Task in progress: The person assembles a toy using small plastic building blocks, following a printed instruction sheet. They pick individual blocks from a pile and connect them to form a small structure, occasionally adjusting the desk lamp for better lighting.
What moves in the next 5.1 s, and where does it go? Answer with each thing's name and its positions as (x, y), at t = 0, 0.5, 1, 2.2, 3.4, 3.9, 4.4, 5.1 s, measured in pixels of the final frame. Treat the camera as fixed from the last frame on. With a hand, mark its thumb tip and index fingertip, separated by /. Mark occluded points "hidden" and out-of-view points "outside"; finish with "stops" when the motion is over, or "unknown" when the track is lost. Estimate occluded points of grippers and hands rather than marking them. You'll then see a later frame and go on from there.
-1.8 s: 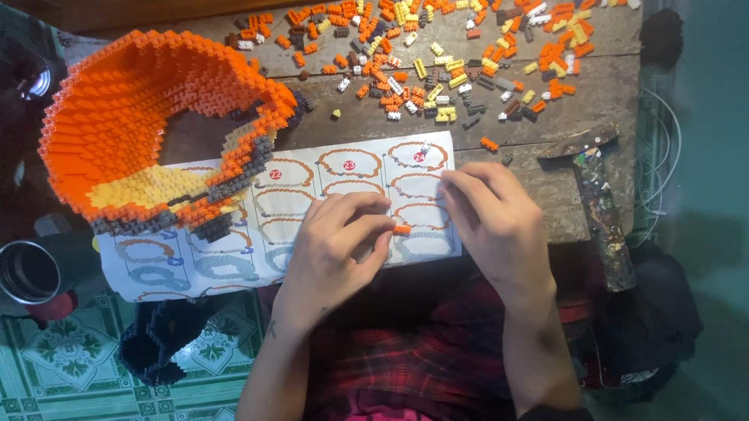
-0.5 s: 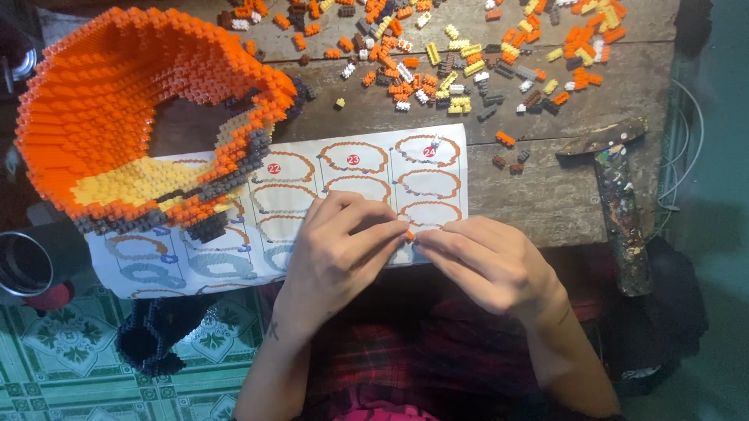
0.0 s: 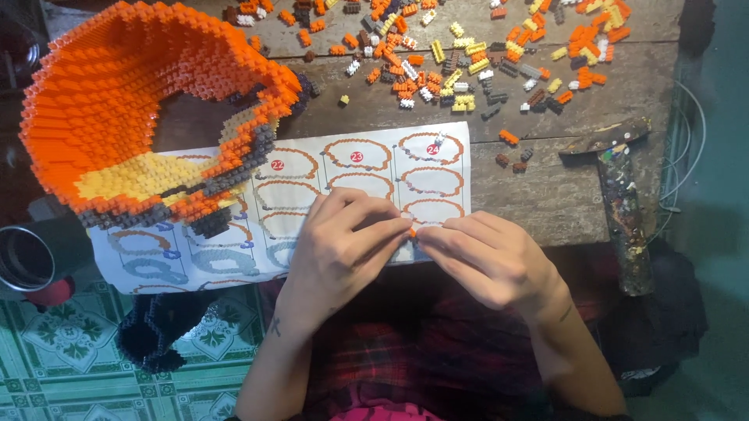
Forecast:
left hand: (404, 231)/(413, 226) (404, 231)/(411, 226) (402, 230)/(411, 225) (404, 233)/(409, 226) (399, 244)/(401, 238) (397, 244)/(401, 236) (396, 245)/(403, 234) (398, 240)/(407, 234)
right hand: (424, 236)/(425, 244) (428, 234)/(421, 235) (420, 235)/(421, 237) (414, 235)/(422, 239) (420, 236)/(412, 226) (418, 237)/(410, 228) (416, 237)/(409, 227) (414, 226)/(408, 215)

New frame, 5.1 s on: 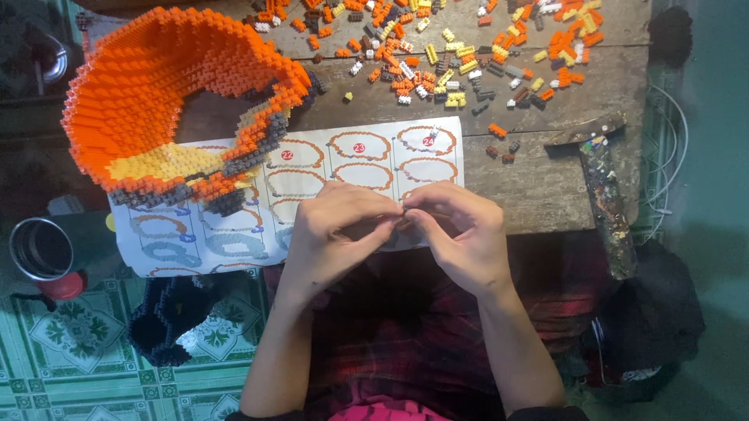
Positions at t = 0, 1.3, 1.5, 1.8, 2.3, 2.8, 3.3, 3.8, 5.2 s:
small gray block: (514, 146) (511, 145) (486, 154) (449, 169) (384, 193) (382, 192) (379, 192) hidden hidden
left hand: (394, 222)/(402, 214) (382, 205)/(381, 182) (383, 202)/(385, 184) (381, 201)/(384, 186) (382, 205)/(381, 187) (377, 201)/(377, 186) (379, 203)/(379, 190) (368, 191)/(372, 192) (377, 217)/(371, 176)
right hand: (409, 211)/(404, 201) (519, 144)/(510, 140) (515, 143)/(512, 142) (436, 188)/(435, 186) (392, 198)/(385, 187) (389, 200)/(384, 186) (386, 197)/(382, 190) (490, 129)/(484, 122) (477, 191)/(478, 163)

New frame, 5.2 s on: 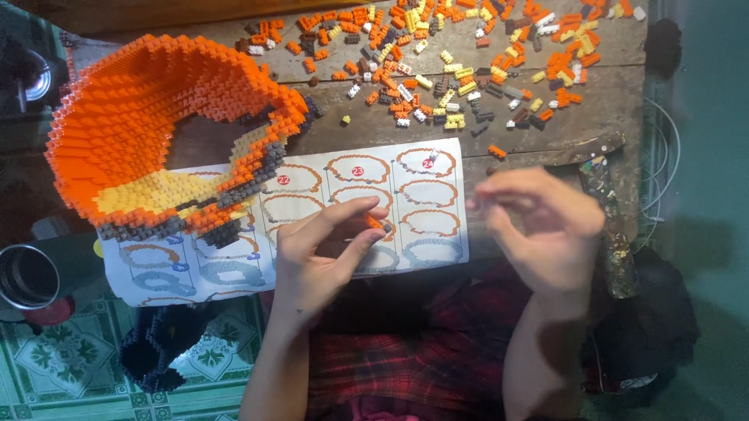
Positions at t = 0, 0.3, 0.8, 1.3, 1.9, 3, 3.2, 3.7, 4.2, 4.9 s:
small orange block assembly: (376, 223) (371, 224) (373, 225) (377, 223) (379, 225) (405, 218) (398, 209) (403, 210) (394, 210) (390, 234)
small orange block: (480, 196) (468, 215) (413, 224) (397, 224) (396, 224) hidden hidden hidden hidden hidden
left hand: (382, 241)/(376, 199) (379, 241)/(373, 193) (382, 239)/(381, 207) (381, 239)/(380, 210) (381, 237)/(383, 213) (412, 224)/(409, 211) (414, 218)/(406, 212) (405, 219)/(410, 207) (404, 218)/(393, 181) (379, 235)/(381, 214)
right hand: (484, 211)/(485, 185) (469, 231)/(479, 206) (417, 233)/(419, 222) (403, 232)/(400, 220) (398, 234)/(399, 222) (448, 231)/(445, 227) (446, 232)/(444, 227) (446, 231)/(442, 227) (450, 234)/(448, 231) (502, 79)/(494, 65)

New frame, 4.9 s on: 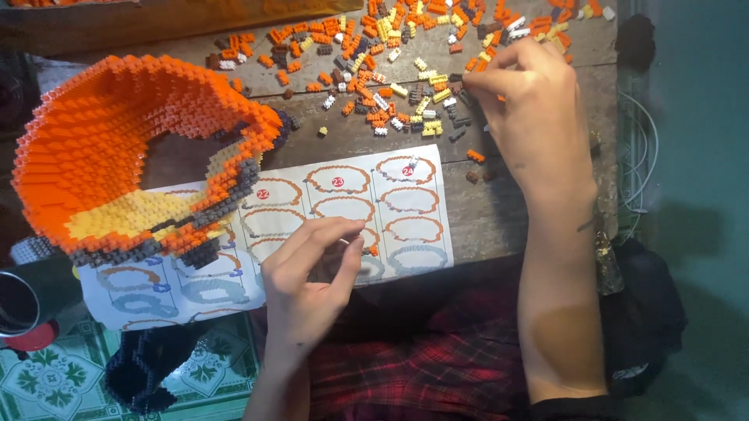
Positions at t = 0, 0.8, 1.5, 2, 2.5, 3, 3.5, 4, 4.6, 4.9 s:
small orange block assembly: (370, 246) (396, 258) (400, 252) (398, 255) (375, 255) (373, 259) (381, 242) (378, 236) stops
small orange block: hidden (414, 232) (404, 245) (404, 248) (368, 239) (364, 243) hidden hidden hidden hidden
small white block: (380, 131) (380, 131) (380, 131) (380, 131) (380, 131) (382, 124) hidden hidden hidden (428, 240)
left hand: (359, 247)/(359, 226) (394, 260)/(389, 233) (397, 268)/(393, 245) (395, 269)/(392, 252) (367, 248)/(363, 235) (363, 258)/(356, 239) (372, 216)/(367, 207) (377, 238)/(372, 218) stops
right hand: (475, 87)/(466, 74) (424, 246)/(425, 222) (414, 261)/(413, 239) (414, 265)/(415, 247) (408, 170)/(401, 164) (387, 127)/(397, 129) (433, 223)/(430, 224) (438, 233)/(431, 238) (424, 239)/(418, 243) (430, 259)/(431, 248)

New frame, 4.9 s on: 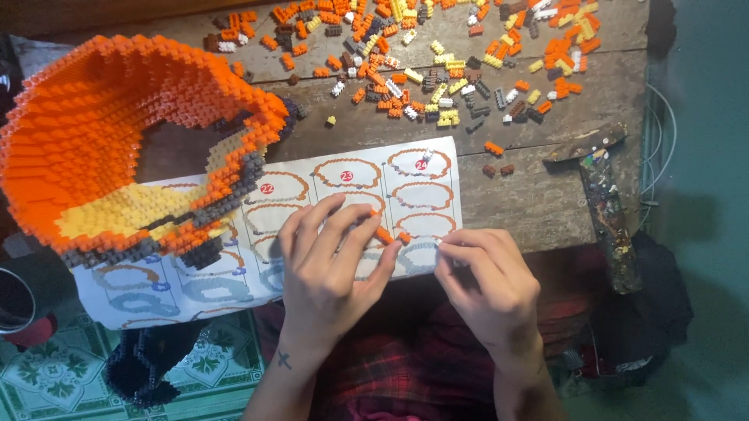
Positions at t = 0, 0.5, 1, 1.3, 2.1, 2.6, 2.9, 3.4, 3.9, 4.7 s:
small white block: (439, 242) (417, 243) (414, 242) (413, 242) (411, 242) (411, 244) hidden hidden hidden hidden
small white block: (446, 102) (446, 102) (446, 102) (446, 102) hidden hidden hidden (442, 247) (419, 247) (414, 246)
left hand: (390, 243)/(378, 219) (395, 248)/(378, 223) (396, 248)/(378, 225) (397, 246)/(379, 223) (391, 245)/(377, 220) (394, 249)/(384, 222) (399, 245)/(394, 231) stops
right hand: (441, 261)/(443, 250) (420, 260)/(425, 251) (415, 256)/(419, 249) (412, 257)/(413, 247) (451, 106)/(449, 103) (445, 253)/(443, 240) (434, 246)/(432, 233) (446, 267)/(446, 249) (428, 265)/(429, 249) (422, 264)/(422, 249)

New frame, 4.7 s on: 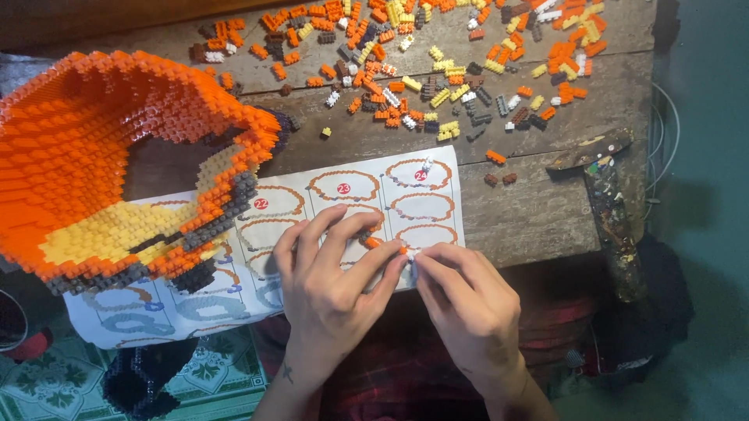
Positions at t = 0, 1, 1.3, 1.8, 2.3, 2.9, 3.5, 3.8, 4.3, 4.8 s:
small white block: (548, 15) (548, 15) (548, 15) (550, 7) (517, 106) (464, 184) (422, 247) (412, 247) stops
left hand: (399, 259)/(396, 243) (400, 258)/(395, 242) (394, 256)/(392, 239) (385, 254)/(394, 232) (386, 251)/(393, 233) (398, 253)/(392, 239) (401, 254)/(395, 243) (400, 255)/(395, 242) (399, 254)/(395, 242) (393, 252)/(393, 237)
right hand: (420, 273)/(420, 259) (440, 291)/(429, 270) (488, 233)/(486, 210) (563, 17)/outside (526, 116)/(526, 99) (461, 261)/(459, 237) (432, 266)/(433, 248) (427, 261)/(423, 247) (424, 265)/(417, 247) (523, 133)/(519, 113)

